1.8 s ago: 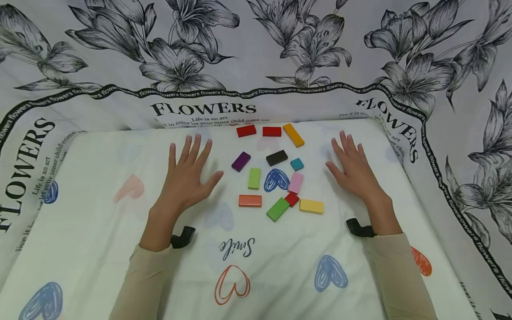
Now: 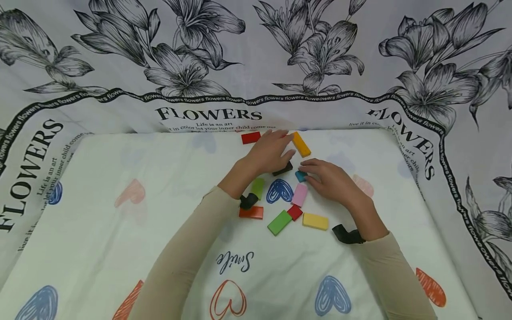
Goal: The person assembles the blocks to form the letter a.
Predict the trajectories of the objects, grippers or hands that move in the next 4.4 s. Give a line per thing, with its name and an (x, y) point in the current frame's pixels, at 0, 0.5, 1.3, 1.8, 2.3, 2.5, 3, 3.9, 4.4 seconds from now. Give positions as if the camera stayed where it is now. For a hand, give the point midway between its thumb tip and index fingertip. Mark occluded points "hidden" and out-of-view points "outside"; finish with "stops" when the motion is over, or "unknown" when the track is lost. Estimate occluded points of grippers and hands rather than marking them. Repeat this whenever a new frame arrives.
left hand: (289, 146) (298, 147) (295, 152) (295, 151) (296, 151) (297, 150) (297, 151) (272, 154) (267, 154)

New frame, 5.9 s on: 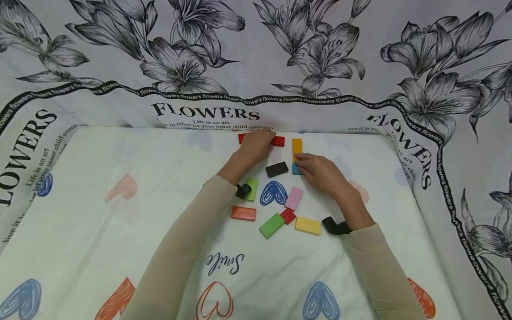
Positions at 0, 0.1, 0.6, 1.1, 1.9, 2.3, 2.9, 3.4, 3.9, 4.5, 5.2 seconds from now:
red rectangular block: (243, 139) (243, 139) (243, 139) (243, 139) (243, 139) (243, 139) (249, 138) (249, 138) (248, 140) (259, 134) (261, 139)
left hand: (268, 142) (267, 142) (271, 142) (274, 142) (276, 141) (274, 139) (240, 138) (238, 139) (239, 139) (248, 135) (251, 139)

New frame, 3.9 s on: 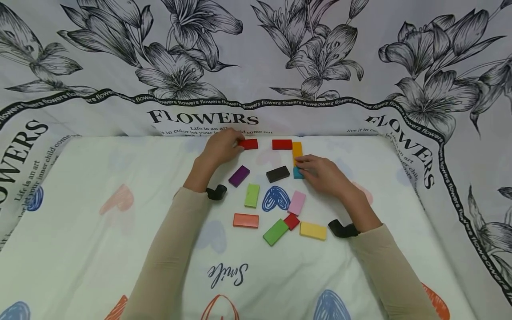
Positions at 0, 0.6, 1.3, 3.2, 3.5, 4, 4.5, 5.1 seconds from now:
red rectangular block: (248, 144) (258, 138) (260, 143) stops
left hand: (238, 144) (247, 139) (250, 143) (253, 147) (253, 147) (253, 145) (262, 155) (281, 184)

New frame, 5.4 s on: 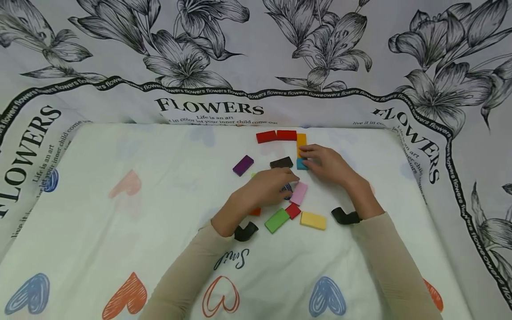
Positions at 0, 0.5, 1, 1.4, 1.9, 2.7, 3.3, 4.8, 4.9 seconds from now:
pink rectangular block: (298, 193) (299, 194) (299, 194) (300, 193) (302, 192) (305, 182) stops

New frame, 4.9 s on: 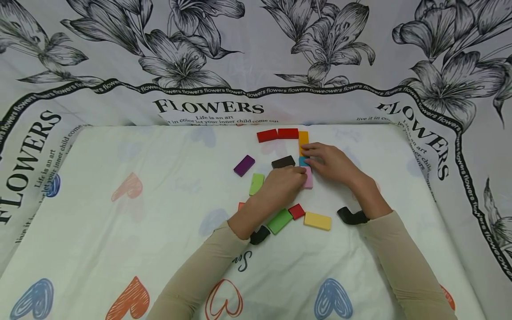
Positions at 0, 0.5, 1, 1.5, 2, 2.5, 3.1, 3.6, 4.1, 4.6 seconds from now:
left hand: (299, 185) (299, 184) (299, 183) (299, 182) (299, 185) (300, 185) (295, 178) (279, 164) stops

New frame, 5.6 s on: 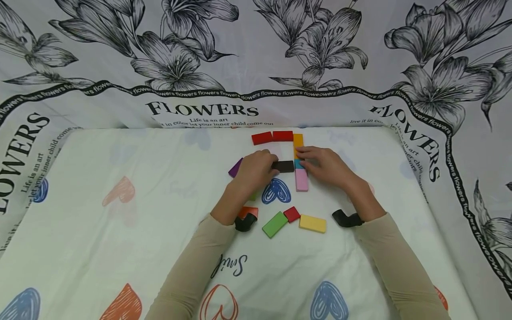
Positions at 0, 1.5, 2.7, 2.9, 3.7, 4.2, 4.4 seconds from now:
left hand: (273, 169) (274, 166) (254, 179) (250, 185) (247, 196) (242, 195) (241, 194)

